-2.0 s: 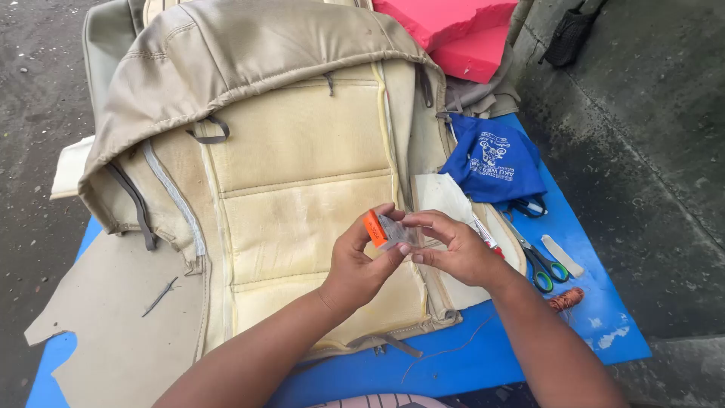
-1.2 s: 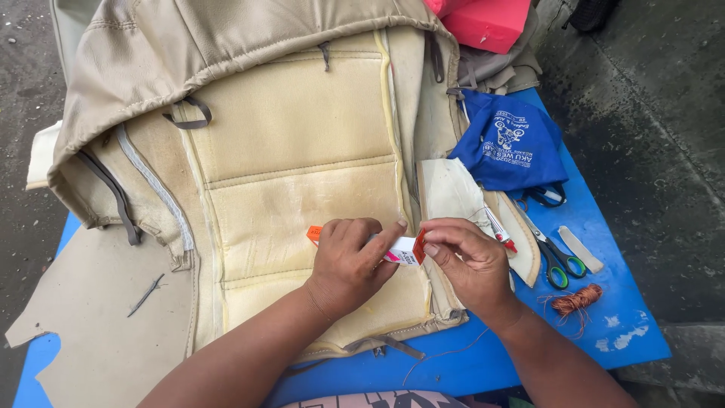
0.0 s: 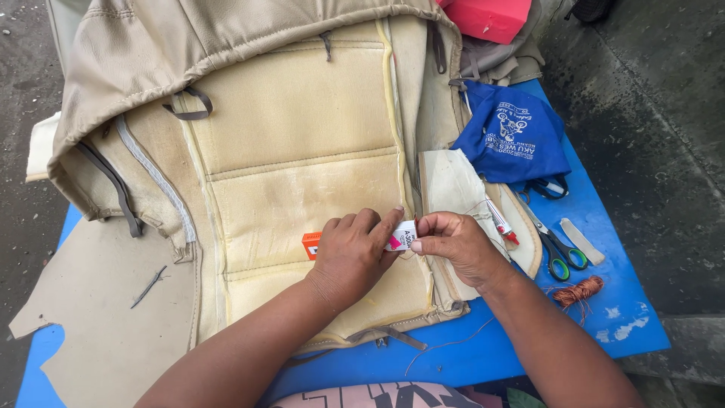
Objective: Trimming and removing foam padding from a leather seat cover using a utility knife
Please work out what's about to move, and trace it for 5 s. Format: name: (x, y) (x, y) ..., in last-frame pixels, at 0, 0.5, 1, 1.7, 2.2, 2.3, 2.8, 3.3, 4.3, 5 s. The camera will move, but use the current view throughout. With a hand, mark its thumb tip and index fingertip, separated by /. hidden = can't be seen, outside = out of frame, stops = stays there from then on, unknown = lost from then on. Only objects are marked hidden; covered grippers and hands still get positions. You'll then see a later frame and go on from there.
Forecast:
orange and white knife box: (362, 240) (366, 247) (366, 244) (365, 242) (351, 247) (351, 247) (352, 237) (355, 231) (383, 236) (390, 258)
yellow utility knife: hidden hidden hidden hidden hidden hidden hidden hidden (460, 270) (461, 251)
left hand: (393, 245)/(398, 211) (396, 256)/(398, 217) (394, 253)/(394, 215) (394, 244)/(398, 223) (374, 246)/(392, 233) (371, 250)/(389, 231) (379, 239)/(389, 228) (385, 237)/(396, 222) (389, 246)/(389, 232) (418, 261)/(414, 255)
right hand: (408, 248)/(413, 235) (409, 247)/(420, 238) (414, 244)/(432, 250) (414, 253)/(415, 247) (406, 258)/(396, 261) (404, 257)/(393, 256) (405, 248)/(395, 241) (407, 244)/(399, 242) (526, 295)/(534, 285) (480, 194)/(476, 198)

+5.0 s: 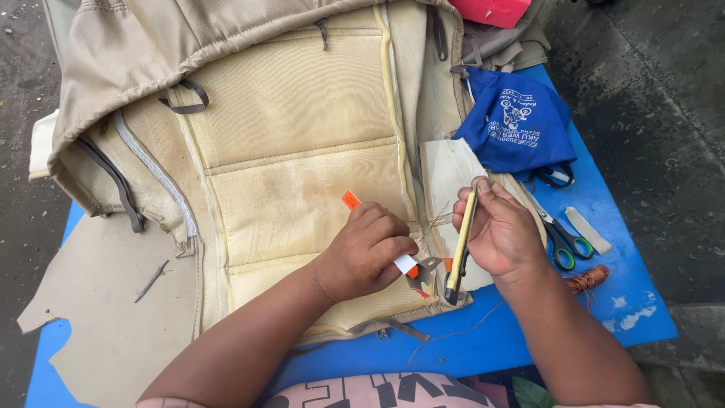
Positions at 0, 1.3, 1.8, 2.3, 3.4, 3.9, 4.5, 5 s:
orange and white knife box: (391, 249) (415, 263) (415, 258) (542, 181) (541, 199) stops
yellow utility knife: (463, 241) (459, 318) (460, 317) hidden (439, 208) (432, 200) (437, 203) (472, 206)
left hand: (419, 252)/(415, 246) (408, 277)/(436, 248) (400, 289)/(426, 256) (415, 260)/(415, 210) (427, 262)/(434, 237) (412, 246)/(429, 244) (421, 258)/(432, 256) (427, 323)/(431, 286)
right hand: (483, 183)/(478, 187) (391, 269)/(392, 226) (400, 255)/(400, 211) (546, 201)/(584, 163) (434, 220)/(429, 206) (437, 221)/(428, 203) (432, 218)/(423, 195) (461, 225)/(457, 193)

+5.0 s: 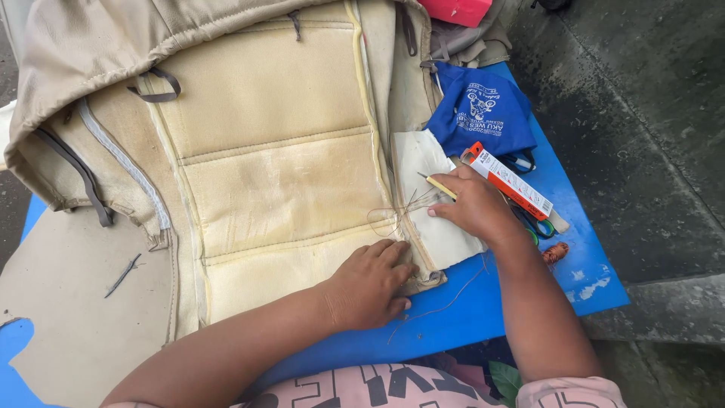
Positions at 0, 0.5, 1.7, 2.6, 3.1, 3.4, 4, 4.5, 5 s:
yellow utility knife: (446, 190) (571, 138) (459, 194) (420, 238) (427, 230) (436, 210) (336, 299) (296, 261) (241, 272)
beige foam-padded seat cover: (265, 146) (262, 147) (242, 155) (235, 158) (242, 153) (234, 159) (240, 173) (248, 170) (248, 170)
left hand: (407, 303)/(410, 268) (386, 346)/(404, 295) (345, 329)/(342, 318) (338, 344)/(322, 332) (359, 319)/(367, 305) (357, 353)/(364, 318) (151, 340)/(126, 308) (147, 282)/(147, 285) (166, 295)/(161, 294)
right hand: (436, 209)/(431, 179) (544, 142)/(547, 145) (449, 206)/(457, 185) (409, 265)/(412, 229) (426, 247)/(426, 226) (428, 236)/(433, 198) (334, 294)/(328, 295) (303, 266)/(287, 258) (242, 277)/(227, 268)

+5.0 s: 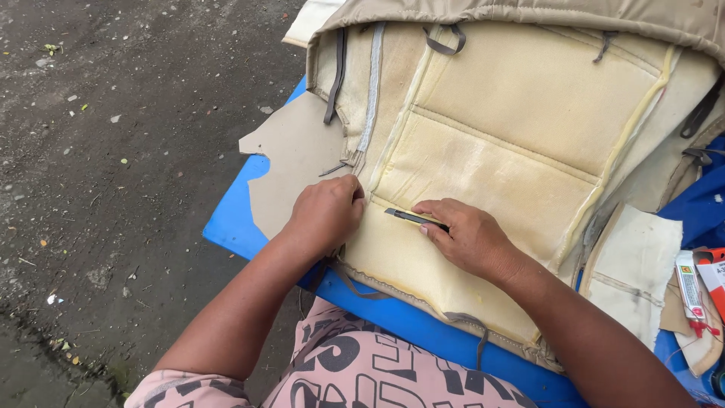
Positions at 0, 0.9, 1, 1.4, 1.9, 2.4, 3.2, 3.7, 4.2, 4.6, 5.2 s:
yellow utility knife: (425, 221) (393, 269) (394, 267) (399, 262) (344, 241) (338, 244) (360, 241) (345, 246) (399, 239) (659, 146) outside
beige foam-padded seat cover: (494, 139) (494, 139) (494, 139) (493, 142) (492, 145) (489, 142) (492, 142) (491, 144) (491, 144) (478, 146) (576, 47)
left hand: (360, 201)/(356, 198) (326, 284)/(325, 288) (317, 291)/(308, 296) (321, 259)/(310, 258) (317, 252)/(308, 249) (313, 250)/(309, 253) (307, 243)/(304, 245) (309, 245)/(305, 247) (303, 239)/(301, 241) (335, 260)/(312, 214) (392, 145)/(377, 102)
right hand: (425, 225)/(415, 210) (399, 273)/(388, 258) (400, 270)/(389, 255) (403, 266)/(395, 250) (359, 245)/(339, 230) (362, 249)/(339, 238) (371, 248)/(351, 228) (372, 250)/(353, 244) (410, 247)/(390, 226) (613, 128)/(672, 130) outside

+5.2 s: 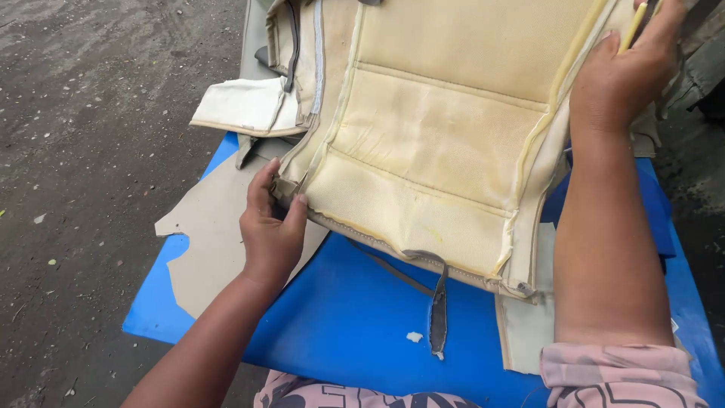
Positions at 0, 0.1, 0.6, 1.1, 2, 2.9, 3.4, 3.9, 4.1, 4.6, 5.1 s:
yellow utility knife: (634, 23) (607, 31) (324, 202) (322, 208) (306, 211) (322, 223) (314, 218) (317, 215) (313, 214) (320, 219) (332, 224)
beige foam-padded seat cover: (444, 85) (432, 80) (433, 92) (424, 94) stops
left hand: (299, 199)/(275, 164) (308, 191)/(274, 170) (307, 215)/(302, 215) (298, 212)/(298, 211) (296, 215)/(290, 216) (294, 204)/(287, 203) (283, 202)/(289, 205) (294, 218)/(291, 219) (294, 218)/(291, 220) (295, 218)/(290, 221) (287, 217)/(282, 218)
right hand: (613, 42)/outside (558, 51)/(620, 26) (337, 207)/(324, 196) (319, 214)/(309, 205) (325, 218)/(310, 210) (314, 209)/(312, 200) (312, 217)/(308, 209) (339, 225)/(329, 216) (334, 226)/(321, 216) (322, 226)/(310, 216) (347, 234)/(339, 225)

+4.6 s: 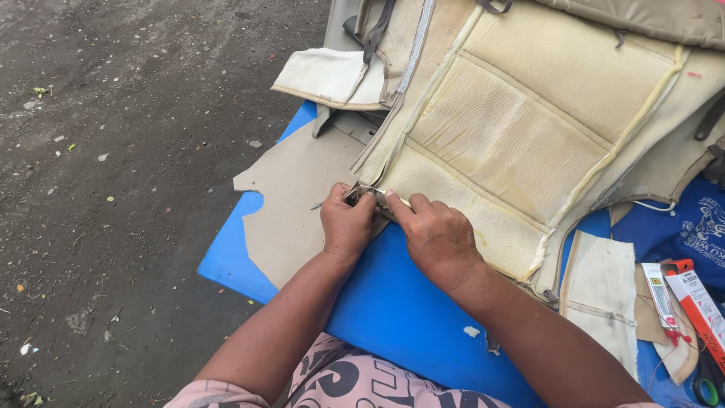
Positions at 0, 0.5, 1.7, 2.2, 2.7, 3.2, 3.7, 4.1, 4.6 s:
yellow utility knife: (402, 202) (413, 209) (463, 225) (448, 223) (433, 224) (441, 232) (483, 259) (482, 254) (484, 254)
left hand: (368, 197)/(363, 199) (362, 195)/(357, 195) (405, 226)/(398, 222) (399, 230)/(396, 226) (394, 232)/(396, 229) (394, 229)/(388, 220) (392, 220)/(382, 213) (440, 239)/(424, 242) (429, 260)/(426, 251)
right hand: (404, 210)/(392, 198) (429, 222)/(419, 211) (473, 234)/(467, 215) (468, 241)/(459, 228) (440, 236)/(434, 226) (460, 246)/(452, 237) (481, 296)/(492, 256) (486, 284)/(491, 248) (508, 269)/(491, 247)

